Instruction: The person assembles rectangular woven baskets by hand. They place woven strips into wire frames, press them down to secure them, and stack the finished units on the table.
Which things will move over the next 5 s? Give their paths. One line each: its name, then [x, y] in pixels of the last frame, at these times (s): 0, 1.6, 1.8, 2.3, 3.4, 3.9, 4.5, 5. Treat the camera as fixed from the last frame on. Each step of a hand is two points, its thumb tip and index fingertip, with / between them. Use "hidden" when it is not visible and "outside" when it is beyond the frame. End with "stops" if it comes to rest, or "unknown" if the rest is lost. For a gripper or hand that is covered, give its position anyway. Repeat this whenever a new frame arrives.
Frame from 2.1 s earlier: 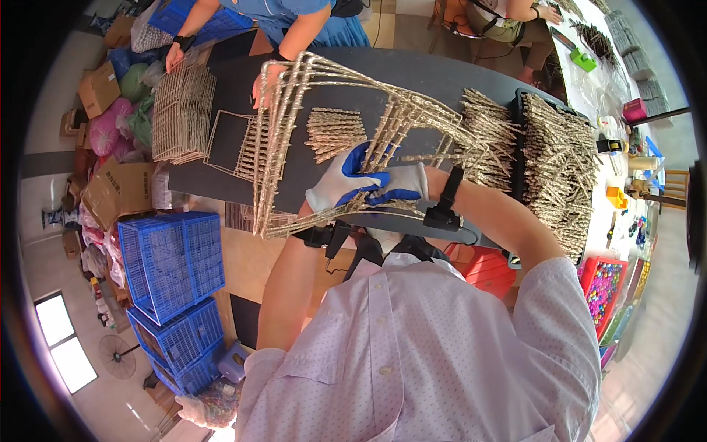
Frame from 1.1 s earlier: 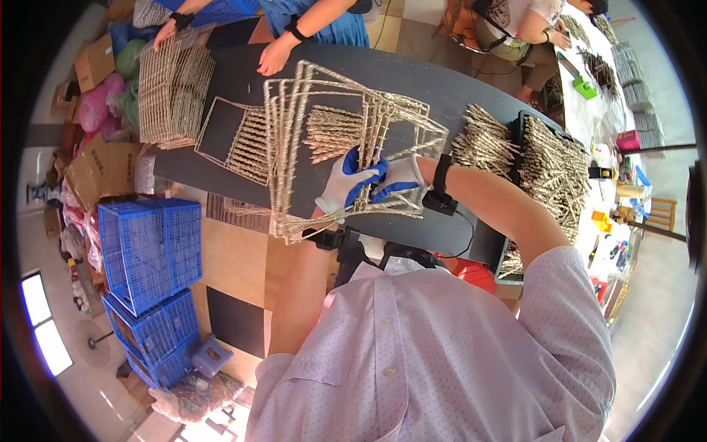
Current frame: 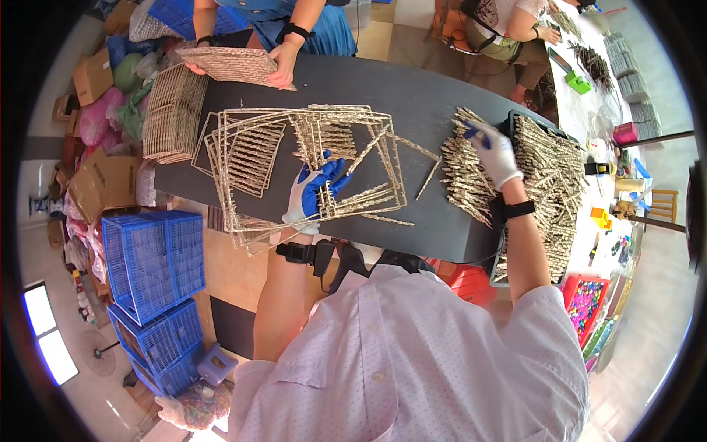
bunch of rectangular wire frames: [309, 168] [324, 180] [330, 176] [309, 188] [314, 173] [314, 172] [322, 166] [324, 170]
left hand: [324, 168]/[326, 154] [344, 190]/[349, 175] [352, 193]/[359, 173] [324, 184]/[329, 169] [338, 149]/[344, 143] [347, 160]/[345, 148] [344, 166]/[343, 152] [345, 190]/[346, 166]
right hand: [472, 141]/[470, 121] [428, 170]/[429, 156] [380, 224]/[373, 212] [409, 155]/[404, 147] [399, 177]/[387, 157] [403, 203]/[387, 180] [397, 206]/[388, 189] [411, 196]/[402, 177]

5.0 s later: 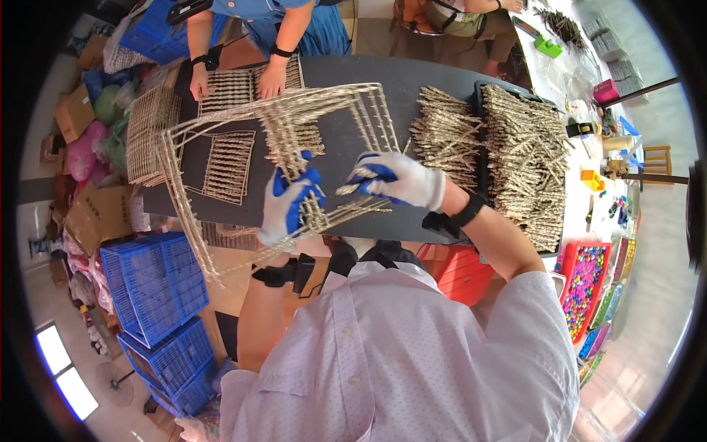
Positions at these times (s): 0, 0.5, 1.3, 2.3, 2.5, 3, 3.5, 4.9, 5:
bunch of rectangular wire frames: [285, 168] [290, 188] [277, 192] [259, 207] [271, 202] [267, 203] [266, 191] [293, 161] [293, 161]
left hand: [307, 184]/[306, 160] [300, 190]/[304, 173] [332, 203]/[325, 175] [323, 200]/[311, 187] [323, 192]/[298, 173] [327, 191]/[299, 170] [280, 206]/[258, 167] [289, 176]/[272, 168] [288, 176]/[270, 169]
right hand: [372, 180]/[362, 162] [452, 139]/[458, 124] [336, 90]/[305, 96] [286, 111]/[267, 110] [280, 112]/[266, 111] [280, 112]/[267, 111] [275, 107]/[255, 98] [275, 138]/[272, 128] [274, 138]/[273, 127]

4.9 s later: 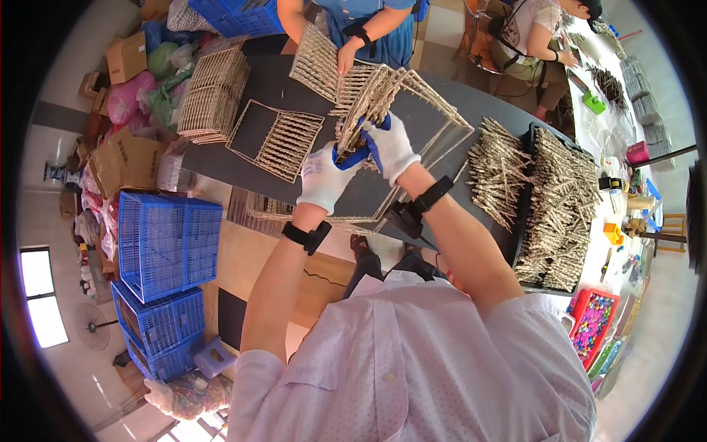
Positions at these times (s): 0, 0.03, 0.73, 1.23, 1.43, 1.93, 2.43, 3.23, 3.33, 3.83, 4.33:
bunch of rectangular wire frames: [370, 149] [369, 149] [371, 145] [374, 150] [376, 149] [373, 144] [368, 138] [368, 132] [361, 129] [377, 163] [367, 150]
handful of woven strips: [373, 110] [373, 109] [368, 96] [366, 117] [366, 117] [369, 114] [369, 103] [376, 104] [372, 105] [367, 114] [356, 95]
left hand: [364, 162]/[348, 151] [362, 161]/[345, 151] [344, 159]/[340, 153] [357, 168]/[321, 132] [360, 168]/[325, 132] [351, 155]/[348, 154] [354, 158]/[340, 133] [348, 157]/[335, 125] [345, 157]/[328, 124] [349, 157]/[349, 150] [335, 147]/[331, 150]
right hand: [360, 123]/[357, 114] [359, 123]/[358, 114] [360, 121]/[360, 113] [351, 129]/[346, 123] [352, 125]/[346, 122] [356, 129]/[350, 118] [350, 121]/[364, 109] [358, 116]/[362, 112] [351, 115]/[358, 112] [352, 119]/[346, 113] [343, 116]/[351, 103]

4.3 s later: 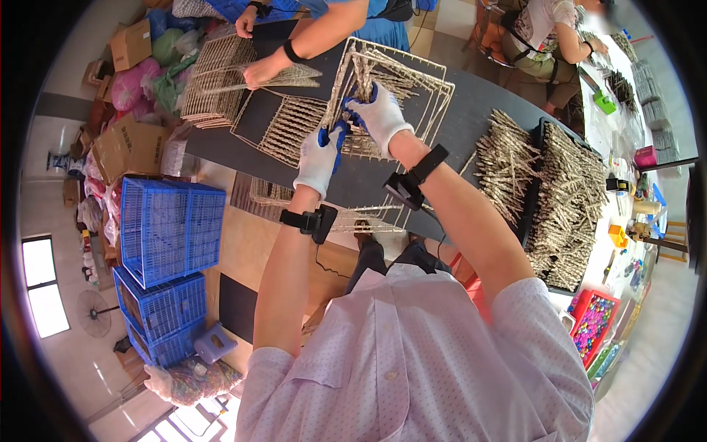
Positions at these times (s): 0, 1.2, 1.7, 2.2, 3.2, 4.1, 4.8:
bunch of rectangular wire frames: [373, 138] [350, 127] [371, 145] [354, 149] [371, 164] [366, 173] [314, 190]
handful of woven strips: [363, 82] [375, 91] [374, 93] [397, 135] [485, 244] hidden hidden
left hand: [341, 134]/[337, 137] [341, 140]/[336, 125] [350, 142]/[345, 137] [335, 157]/[330, 147] [340, 174]/[340, 158] [360, 183]/[358, 170] [295, 205]/[295, 189]
right hand: [350, 103]/[359, 90] [354, 103]/[355, 103] [361, 106]/[360, 104] [390, 138]/[380, 135] [483, 232]/[475, 230] [444, 191]/[433, 195] [457, 256]/[464, 257]

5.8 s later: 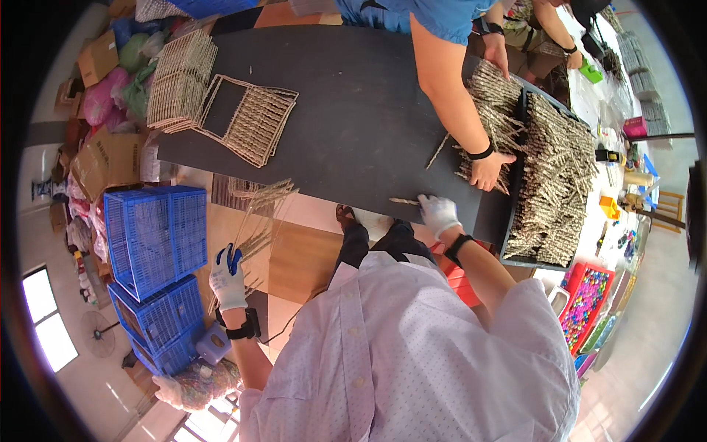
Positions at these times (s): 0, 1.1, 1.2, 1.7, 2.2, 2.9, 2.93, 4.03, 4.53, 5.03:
bunch of rectangular wire frames: [256, 232] [241, 236] [249, 217] [266, 185] [262, 175] hidden hidden hidden hidden hidden
stack of half-woven wire frames: [246, 117] [246, 117] [246, 117] [246, 117] [246, 117] [250, 118] [251, 119] [254, 138] [254, 133] [267, 130]
single woven strip: [411, 202] hidden hidden hidden hidden [404, 139] stops
left hand: [237, 259]/[229, 246] [239, 246]/[240, 246] [246, 232]/[248, 231] [258, 196]/[261, 197] [267, 190]/[267, 197] [269, 116]/[252, 105] [270, 116]/[253, 105] [267, 141]/[252, 122] [274, 138]/[248, 116] [277, 122]/[265, 120]
right hand: [424, 208]/[422, 201] [376, 181]/[377, 167] [370, 182]/[373, 167] [379, 181]/[381, 179] [382, 190]/[386, 186] [310, 124]/[313, 127] [307, 124]/[311, 126] [318, 124]/[316, 105] [314, 123]/[317, 107] [326, 121]/[335, 107]

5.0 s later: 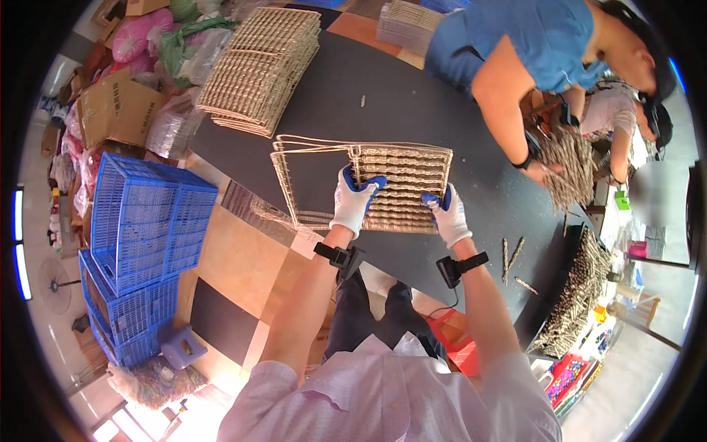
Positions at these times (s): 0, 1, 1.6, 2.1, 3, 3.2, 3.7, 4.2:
stack of half-woven wire frames: [362, 186] [384, 210] [387, 215] [388, 215] [381, 214] [380, 215] [379, 213] [375, 209]
left hand: [380, 183]/[358, 168] [405, 211]/[390, 181] [402, 204]/[393, 181] [402, 199]/[394, 179] [393, 207]/[384, 202] [393, 210]/[386, 205] [396, 205]/[396, 206] [388, 202]/[373, 203]
right hand: [428, 200]/[438, 186] [446, 200]/[448, 204] [445, 216]/[450, 217] [445, 224]/[452, 224] [402, 214]/[408, 189] stops

